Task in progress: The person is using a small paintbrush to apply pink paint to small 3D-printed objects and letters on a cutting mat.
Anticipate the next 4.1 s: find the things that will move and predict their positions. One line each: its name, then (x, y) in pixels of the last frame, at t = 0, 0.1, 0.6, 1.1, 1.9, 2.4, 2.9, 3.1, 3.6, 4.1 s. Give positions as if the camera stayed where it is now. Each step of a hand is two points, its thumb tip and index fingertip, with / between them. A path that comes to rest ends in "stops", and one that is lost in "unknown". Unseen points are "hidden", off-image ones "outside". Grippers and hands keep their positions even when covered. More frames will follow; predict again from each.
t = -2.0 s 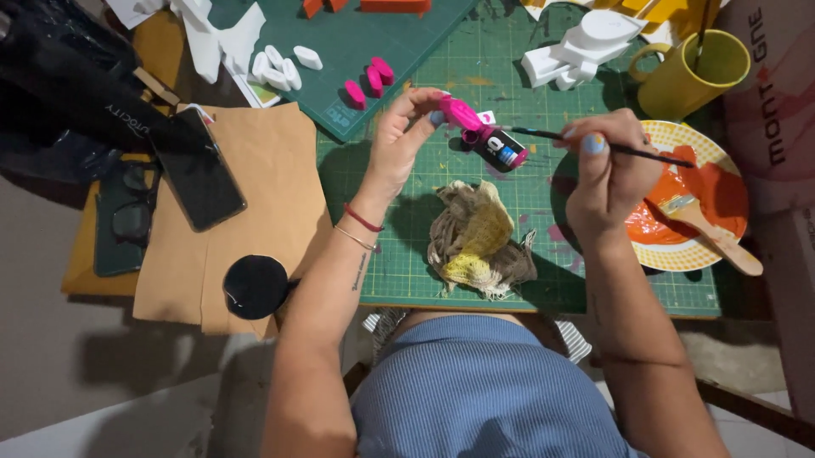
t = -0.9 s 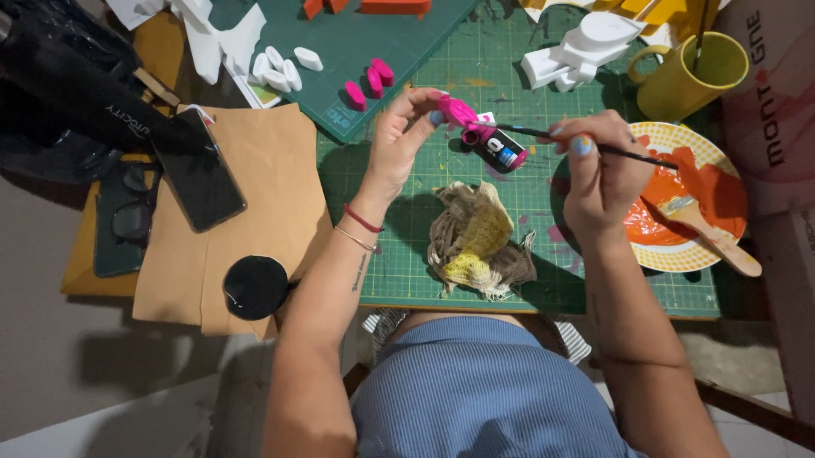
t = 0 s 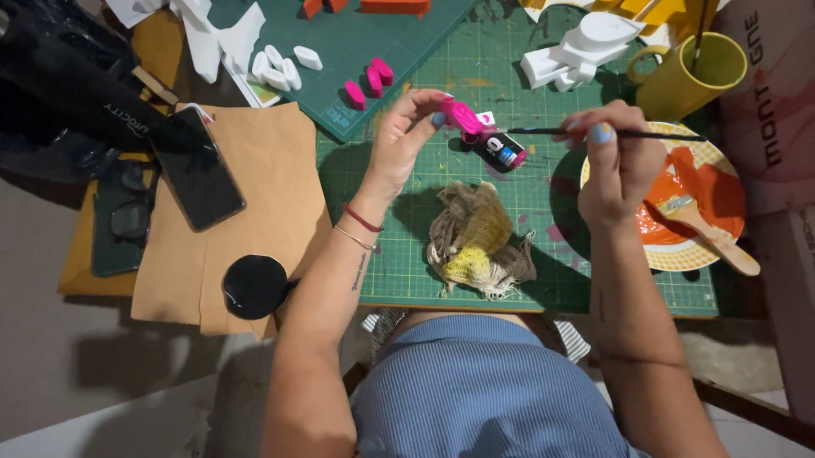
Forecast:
thin black paintbrush: (599, 134) (605, 128) (604, 125) (604, 124) (609, 119) (607, 116) (604, 116) (603, 121) (602, 108) (597, 114)
small pink 3D-printed piece: (463, 117) (463, 119) (467, 121) (467, 124) stops
left hand: (443, 117)/(447, 98) (445, 118)/(449, 100) (446, 119)/(452, 101) (447, 120)/(454, 103) (449, 123)/(456, 105) (451, 124)/(459, 107) (454, 127)/(461, 109) (453, 128)/(462, 111) (453, 127)/(462, 111) (449, 124)/(457, 107)
right hand: (606, 125)/(582, 128) (616, 122)/(593, 123) (613, 117)/(590, 117) (619, 115)/(596, 115) (622, 111)/(596, 114) (623, 110)/(599, 112) (621, 110)/(597, 113) (616, 112)/(591, 115) (640, 99)/(612, 105) (624, 105)/(598, 109)

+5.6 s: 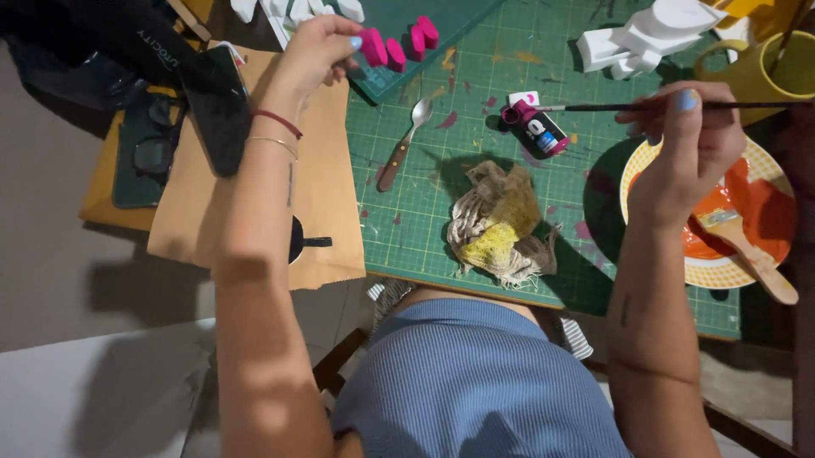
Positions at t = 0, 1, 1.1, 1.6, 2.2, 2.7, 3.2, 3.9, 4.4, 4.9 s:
thin black paintbrush: (662, 107) (437, 84) (425, 89) (429, 85) (432, 82) (423, 89) (413, 91) (421, 85) (435, 76) (450, 64)
small pink 3D-printed piece: (373, 47) (375, 62) (377, 62) (374, 65) (377, 65) (373, 76) (373, 73) (371, 75) (369, 60) (363, 49)
left hand: (356, 40)/(363, 33) (360, 49)/(367, 50) (362, 49)/(367, 51) (356, 55)/(361, 55) (351, 55)/(365, 54) (359, 55)/(367, 57) (356, 54)/(363, 55) (372, 70)/(362, 42) (368, 73)/(363, 47) (349, 63)/(358, 26)
right hand: (692, 95)/(663, 99) (436, 85)/(428, 80) (430, 96)/(418, 90) (433, 86)/(418, 78) (434, 82)/(422, 77) (425, 90)/(412, 85) (419, 95)/(405, 86) (423, 84)/(412, 80) (440, 79)/(426, 69) (459, 69)/(443, 57)

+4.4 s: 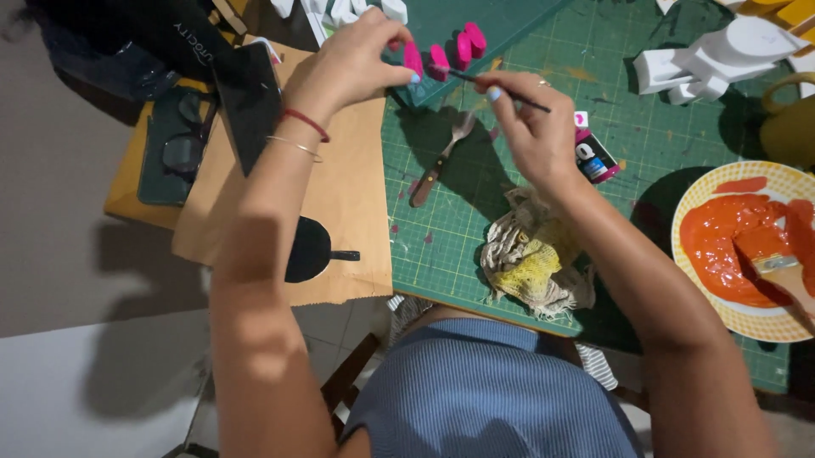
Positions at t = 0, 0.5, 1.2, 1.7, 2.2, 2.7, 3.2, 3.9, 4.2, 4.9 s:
thin black paintbrush: (490, 87) (512, 76) (522, 75) (518, 95) (515, 95) (522, 92) (527, 88) (493, 86) (483, 90) (548, 106)
left hand: (411, 73)/(407, 45) (394, 63)/(408, 25) (396, 72)/(414, 34) (397, 72)/(416, 36) (402, 74)/(419, 42) (404, 75)/(417, 43) (402, 71)/(412, 36) (419, 79)/(406, 50) (421, 82)/(407, 51) unknown
right hand: (495, 90)/(481, 78) (522, 83)/(505, 68) (533, 73)/(510, 72) (527, 88)/(507, 88) (518, 95)/(499, 86) (528, 90)/(507, 85) (537, 86)/(519, 82) (496, 84)/(482, 80) (484, 88)/(472, 85) (552, 107)/(531, 100)

